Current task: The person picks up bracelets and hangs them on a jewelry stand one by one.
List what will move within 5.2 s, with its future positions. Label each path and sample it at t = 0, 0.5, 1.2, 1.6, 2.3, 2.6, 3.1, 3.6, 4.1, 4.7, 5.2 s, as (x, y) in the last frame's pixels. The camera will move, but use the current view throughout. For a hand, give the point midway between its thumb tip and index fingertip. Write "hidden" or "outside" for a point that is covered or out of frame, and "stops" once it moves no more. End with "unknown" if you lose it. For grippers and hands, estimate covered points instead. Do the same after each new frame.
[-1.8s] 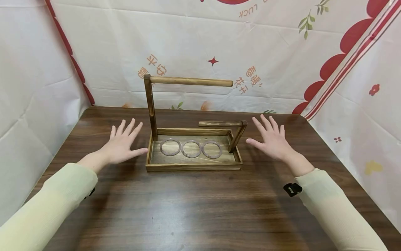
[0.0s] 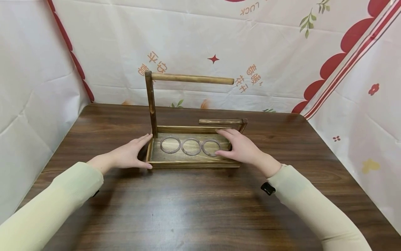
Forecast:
pale purple translucent bangle: (212, 148) (212, 148) (212, 148) (212, 148) (211, 148) (211, 148) (212, 144) (215, 143) (219, 142) (223, 142) (225, 140)
right hand: (222, 142) (215, 143) (210, 144) (211, 146) (212, 147) (212, 147) (214, 143) (217, 143) (221, 143) (226, 141) (228, 139)

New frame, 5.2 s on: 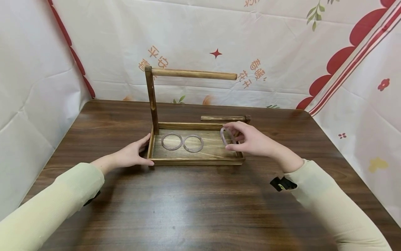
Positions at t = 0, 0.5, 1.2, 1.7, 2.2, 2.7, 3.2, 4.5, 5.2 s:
pale purple translucent bangle: (227, 138) (230, 134) (231, 126) (233, 119) (236, 114) (238, 109) (238, 103) (244, 85) (237, 80)
right hand: (230, 137) (233, 131) (234, 123) (237, 115) (240, 108) (242, 103) (242, 97) (249, 77) (242, 74)

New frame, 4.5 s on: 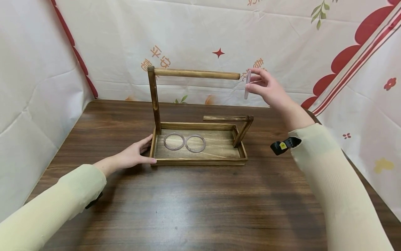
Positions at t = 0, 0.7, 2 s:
pale purple translucent bangle: (247, 84) (240, 80) (220, 69)
right hand: (253, 77) (245, 73) (223, 64)

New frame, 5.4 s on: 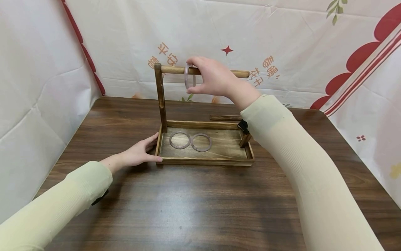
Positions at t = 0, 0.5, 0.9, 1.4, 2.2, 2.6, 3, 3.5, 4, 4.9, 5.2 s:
right hand: (193, 77) (193, 75) (197, 69) (202, 85) (200, 108) (194, 122) (192, 132) (192, 139) (198, 141) stops

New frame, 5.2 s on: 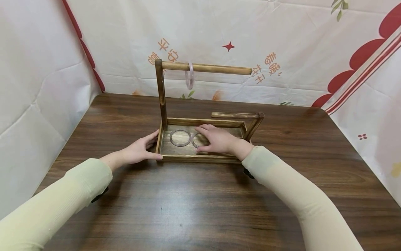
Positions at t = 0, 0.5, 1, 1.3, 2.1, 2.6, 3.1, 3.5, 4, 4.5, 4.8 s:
pale purple translucent bangle: (201, 141) (201, 141) (201, 141) (201, 141) (200, 141) (198, 138) (192, 137) (188, 135) (185, 133) (184, 125) (186, 119)
right hand: (201, 138) (202, 139) (203, 139) (204, 141) (203, 140) (201, 137) (196, 137) (192, 134) (187, 132) (187, 125) (189, 119)

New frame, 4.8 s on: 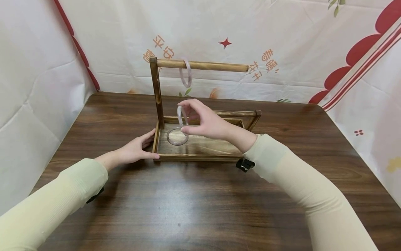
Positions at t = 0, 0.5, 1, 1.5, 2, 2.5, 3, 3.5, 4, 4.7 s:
pale purple translucent bangle: (182, 119) (188, 115) (200, 107) (212, 100) (222, 97) (231, 94) (241, 92) (249, 87) (250, 82) (249, 76)
right hand: (186, 118) (192, 113) (204, 103) (217, 96) (227, 92) (236, 89) (246, 86) (254, 82) (255, 78) (255, 69)

